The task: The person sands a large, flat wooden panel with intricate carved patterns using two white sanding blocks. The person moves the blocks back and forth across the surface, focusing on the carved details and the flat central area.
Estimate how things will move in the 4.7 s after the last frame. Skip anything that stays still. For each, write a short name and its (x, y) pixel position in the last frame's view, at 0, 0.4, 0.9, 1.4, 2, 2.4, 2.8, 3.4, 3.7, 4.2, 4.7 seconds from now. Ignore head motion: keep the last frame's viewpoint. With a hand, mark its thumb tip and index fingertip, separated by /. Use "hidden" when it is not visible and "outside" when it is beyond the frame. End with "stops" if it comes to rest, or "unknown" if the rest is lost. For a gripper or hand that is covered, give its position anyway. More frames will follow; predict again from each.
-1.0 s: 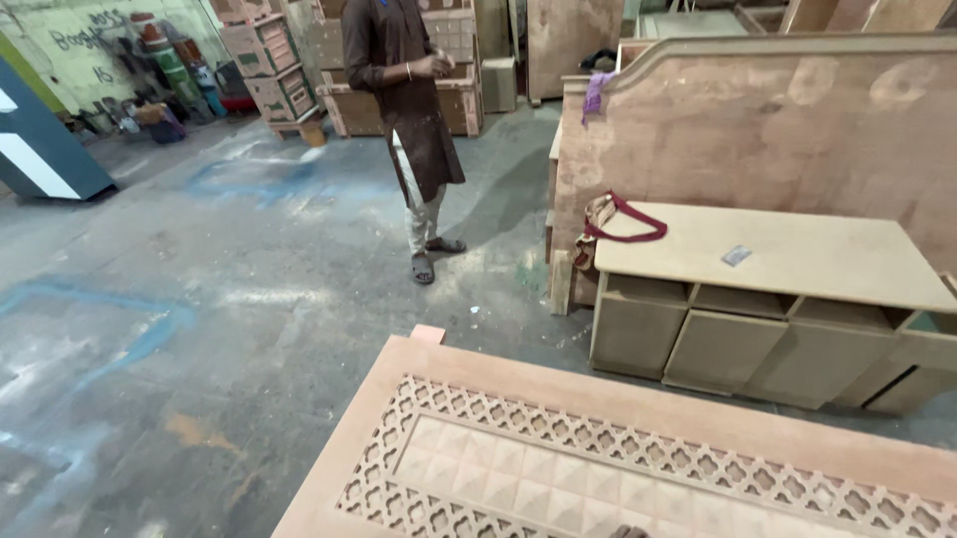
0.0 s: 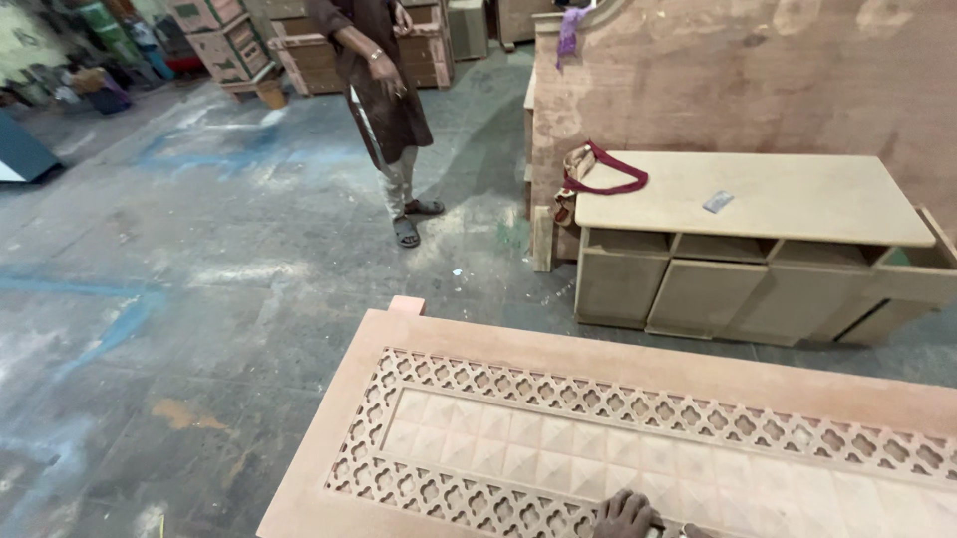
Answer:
white sanding block: (653, 532) outside outside outside (655, 531) (660, 534) (656, 535) outside (658, 530) outside outside
left hand: (661, 516)/(654, 498) outside/(656, 496) outside/(659, 514) outside/(655, 514) outside/(657, 505) outside/(657, 502) outside/(654, 505) outside/(657, 508) (669, 536)/(659, 499) outside/(711, 528) outside/(712, 529)
right hand: (680, 505)/(678, 492) (678, 531)/(675, 516) outside outside outside outside outside outside outside outside outside

